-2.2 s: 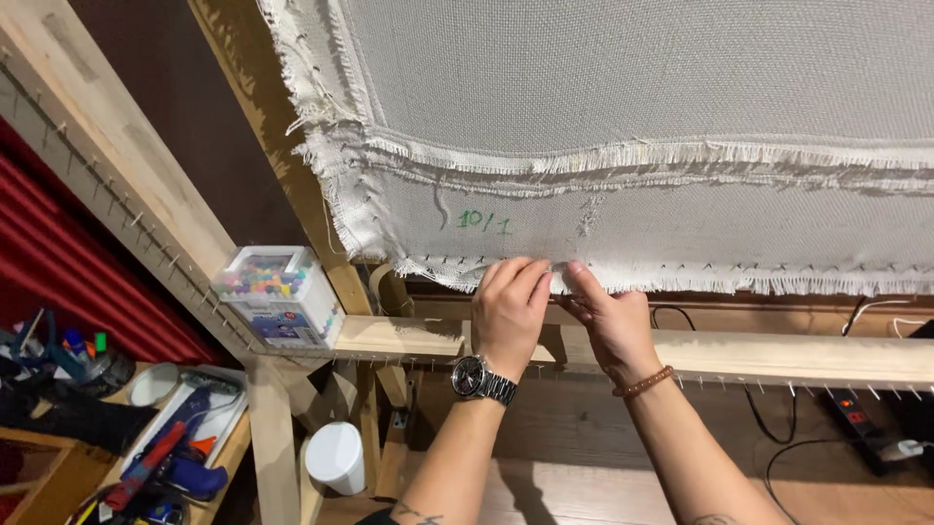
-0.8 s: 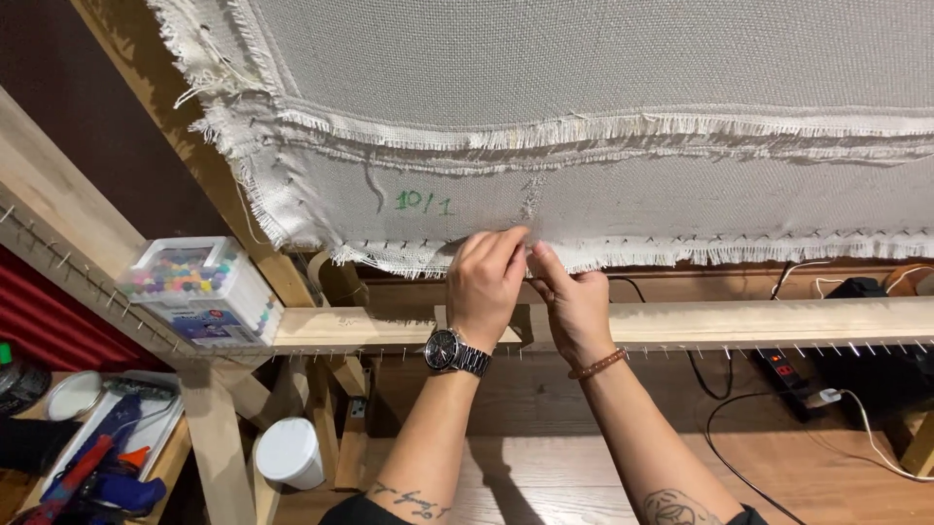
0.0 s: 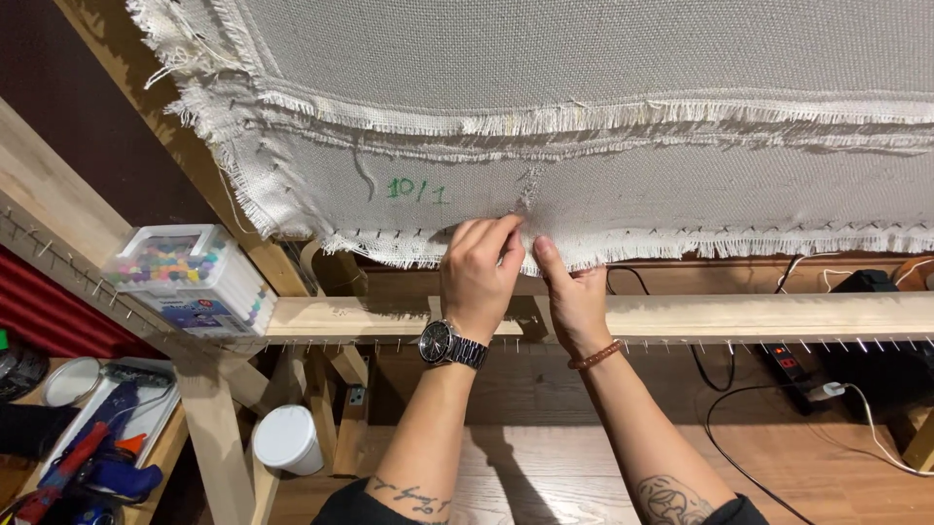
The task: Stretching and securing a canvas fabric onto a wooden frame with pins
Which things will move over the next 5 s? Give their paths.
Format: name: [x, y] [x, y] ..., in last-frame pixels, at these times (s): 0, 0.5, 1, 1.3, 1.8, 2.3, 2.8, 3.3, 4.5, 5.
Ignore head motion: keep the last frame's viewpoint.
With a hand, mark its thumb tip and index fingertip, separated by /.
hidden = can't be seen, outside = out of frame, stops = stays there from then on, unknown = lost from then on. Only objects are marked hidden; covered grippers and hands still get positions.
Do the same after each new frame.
white canvas fabric with frayed edges: [559, 117] [566, 117] [567, 115] [566, 119] [566, 116] [571, 114] [572, 118] stops
left hand: [513, 235]/[522, 223] [531, 246]/[537, 228] [537, 237]/[547, 224] [538, 239]/[546, 226] [561, 243]/[578, 224] [566, 236]/[575, 227] [571, 239]/[578, 229] [592, 238]/[601, 232] [614, 237]/[627, 228] [614, 233]/[627, 225]
right hand: [532, 247]/[542, 276] [543, 252]/[550, 277] [557, 244]/[563, 278] [559, 249]/[566, 293] [572, 256]/[582, 276] [582, 246]/[588, 275] [583, 245]/[589, 277] [606, 232]/[621, 273] [625, 247]/[628, 268] [626, 248]/[636, 279]

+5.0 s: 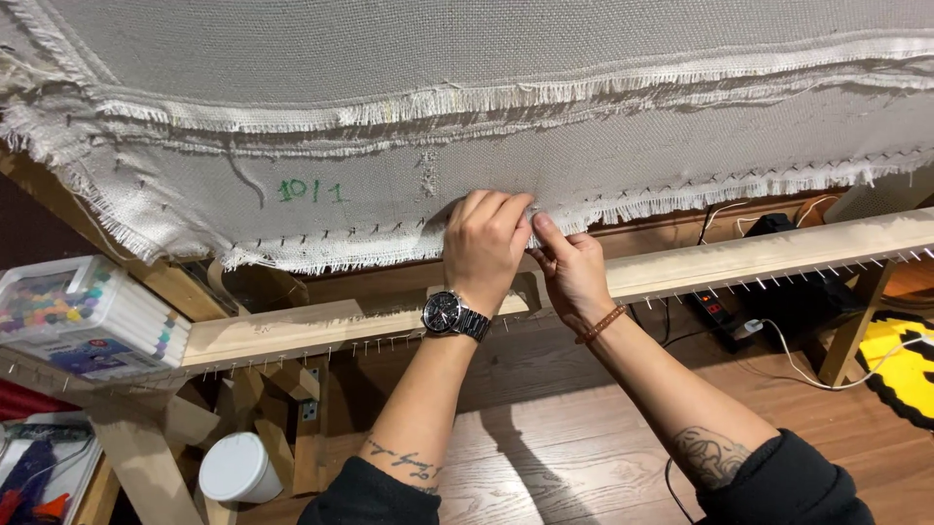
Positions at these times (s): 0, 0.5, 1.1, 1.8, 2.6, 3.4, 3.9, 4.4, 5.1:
left hand: [518, 210]/[530, 201] [521, 214]/[530, 204] [523, 214]/[531, 211] [531, 211]/[533, 207] [537, 210]/[538, 210] [554, 211]/[563, 198] [551, 208]/[557, 203] [551, 199]/[552, 195] [557, 200]/[552, 199]
right hand: [537, 223]/[552, 252] [540, 228]/[546, 250] [535, 221]/[536, 233] [552, 219]/[558, 231] [563, 217]/[573, 235] [565, 213]/[570, 228] [567, 212]/[572, 220] [565, 207]/[571, 225] [565, 201]/[577, 236]

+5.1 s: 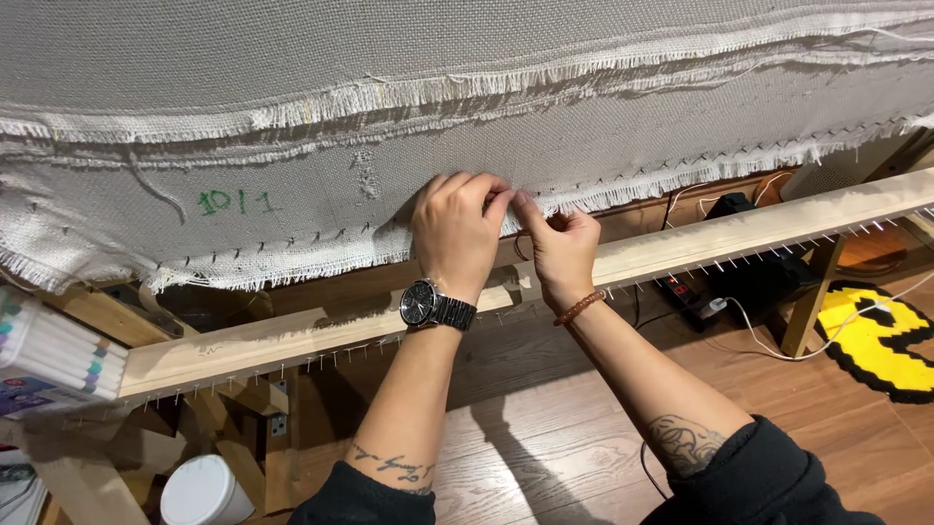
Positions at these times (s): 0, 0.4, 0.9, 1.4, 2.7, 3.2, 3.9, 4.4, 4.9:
white canvas fabric with frayed edges: [428, 96] [432, 98] [432, 99] [432, 99] [441, 99] [442, 99] stops
left hand: [508, 194]/[503, 193] [509, 197]/[505, 192] [514, 200]/[510, 201] [512, 199]/[511, 198] [544, 194]/[549, 186] [549, 195]/[551, 182] [571, 195]/[578, 183] [583, 187]/[577, 187] [586, 189]/[580, 185]
right hand: [518, 194]/[531, 230] [519, 203]/[529, 223] [534, 198]/[534, 206] [539, 200]/[539, 232] [566, 212]/[563, 225] [556, 207]/[553, 215] [596, 182]/[595, 195] [600, 202]/[595, 209] [597, 201]/[590, 207]

